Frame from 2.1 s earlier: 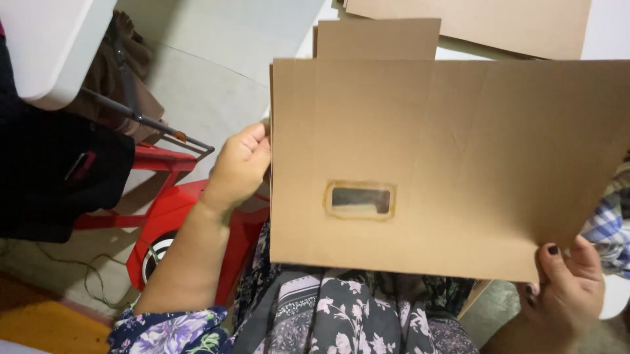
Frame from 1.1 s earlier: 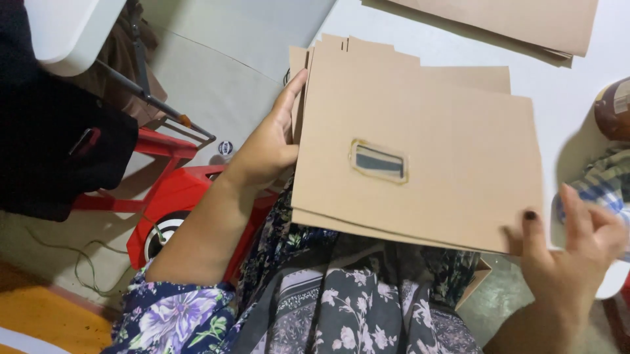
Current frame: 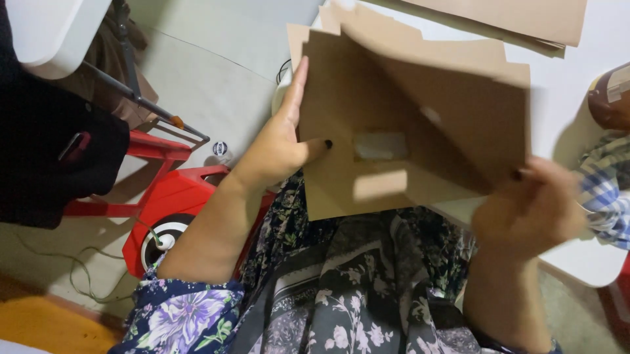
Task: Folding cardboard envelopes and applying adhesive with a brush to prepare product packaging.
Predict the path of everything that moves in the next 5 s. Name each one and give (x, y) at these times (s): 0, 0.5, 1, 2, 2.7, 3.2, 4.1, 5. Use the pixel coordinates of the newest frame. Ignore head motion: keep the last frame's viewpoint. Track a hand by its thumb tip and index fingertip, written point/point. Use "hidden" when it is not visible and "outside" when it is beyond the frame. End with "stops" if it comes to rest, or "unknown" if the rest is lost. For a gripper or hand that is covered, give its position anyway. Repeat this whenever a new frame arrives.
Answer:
stack of brown cardboard envelope blanks with windows: (443, 113) (442, 133) (448, 132) (416, 142) (447, 133) (438, 137) (443, 140) (443, 136)
single brown cardboard envelope blank with window: (379, 167) (198, 84) outside outside stops
left hand: (334, 140)/(307, 58) (97, 108)/(74, 83) outside (339, 25)/outside (342, 70)/(358, 50) (365, 21)/outside (346, 42)/outside (340, 97)/(348, 67)
right hand: (532, 170)/(528, 163) (404, 213)/(409, 207) (405, 201)/(407, 193) (493, 195)/(546, 171) (493, 202)/(552, 191) (515, 201)/(548, 183) (533, 207)/(561, 187) (529, 204)/(547, 180)

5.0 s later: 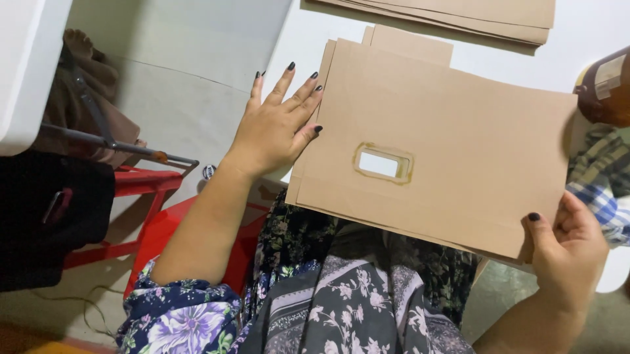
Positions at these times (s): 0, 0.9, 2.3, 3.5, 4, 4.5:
left hand: (318, 126)/(322, 91) (326, 124)/(328, 91) (365, 176)/(366, 124) (350, 220)/(392, 154) (356, 223)/(389, 156) (355, 208)/(403, 160)
right hand: (533, 214)/(550, 186) (533, 213)/(567, 192) (528, 220)/(560, 195) unknown

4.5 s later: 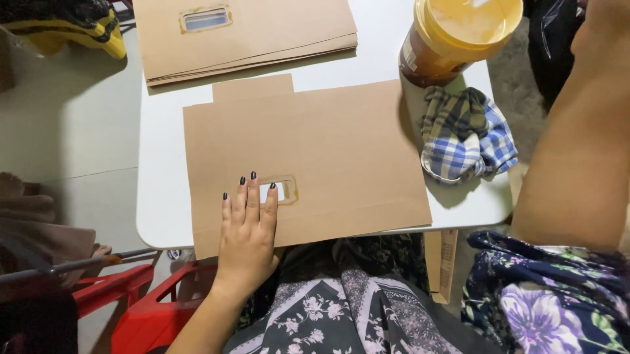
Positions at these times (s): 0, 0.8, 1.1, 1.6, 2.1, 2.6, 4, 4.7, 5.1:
orange glue brush: hidden (564, 15) (556, 18) (551, 24) (543, 25) (533, 18) (397, 40) (203, 163) (205, 160)
left hand: (262, 245)/(273, 190) (271, 241)/(283, 191) (271, 245)/(282, 191) (283, 245)/(281, 192) (269, 236)/(281, 190) (264, 231)/(280, 192) (275, 221)/(281, 192) (272, 214)/(273, 202) (264, 223)/(266, 207)
right hand: outside (588, 7)/(580, 24) (591, 5)/(575, 21) (590, 12)/(561, 42) (581, 18)/(566, 25) (579, 28)/(568, 30) (421, 43)/(409, 21) (200, 147)/(197, 146) (203, 142)/(198, 139)

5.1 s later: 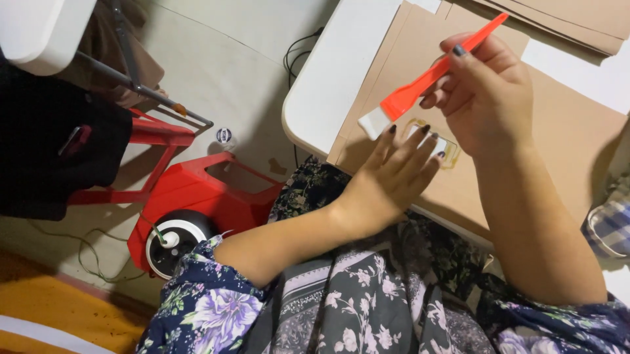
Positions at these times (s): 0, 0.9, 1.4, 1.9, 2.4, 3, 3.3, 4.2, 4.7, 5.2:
orange glue brush: (431, 76) (372, 101) (384, 91) (378, 92) (428, 32) outside outside (398, 50) (397, 110) (413, 41)
left hand: (418, 173)/(436, 159) (413, 203)/(440, 183) (422, 198)/(440, 182) (418, 202)/(440, 185) (417, 205)/(441, 184) (414, 210)/(441, 189) (418, 210)/(439, 190) (414, 209)/(441, 188) (429, 195)/(434, 184) (417, 199)/(440, 183)
right hand: (453, 55)/(446, 48) (372, 90)/(370, 80) (388, 85)/(384, 75) (386, 79)/(384, 70) (444, 10)/(444, 5) outside outside (399, 49)/(401, 47) (393, 113)/(390, 95) (420, 35)/(421, 29)

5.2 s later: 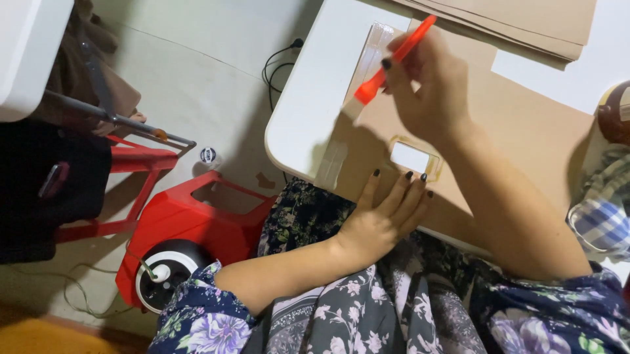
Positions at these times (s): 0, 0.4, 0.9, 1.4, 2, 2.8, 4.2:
orange glue brush: (388, 67) (362, 114) (362, 123) (370, 124) (389, 123) (352, 141) (444, 51)
right hand: (394, 60)/(394, 55) (367, 102)/(364, 100) (364, 149)/(353, 128) (373, 127)/(368, 122) (381, 126)/(380, 111) (357, 135)/(355, 121) (443, 52)/(447, 49)

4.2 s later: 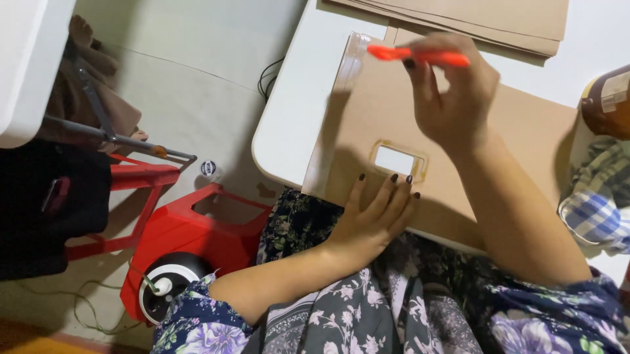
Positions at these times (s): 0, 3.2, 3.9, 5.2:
orange glue brush: (411, 55) hidden (365, 80) (346, 199)

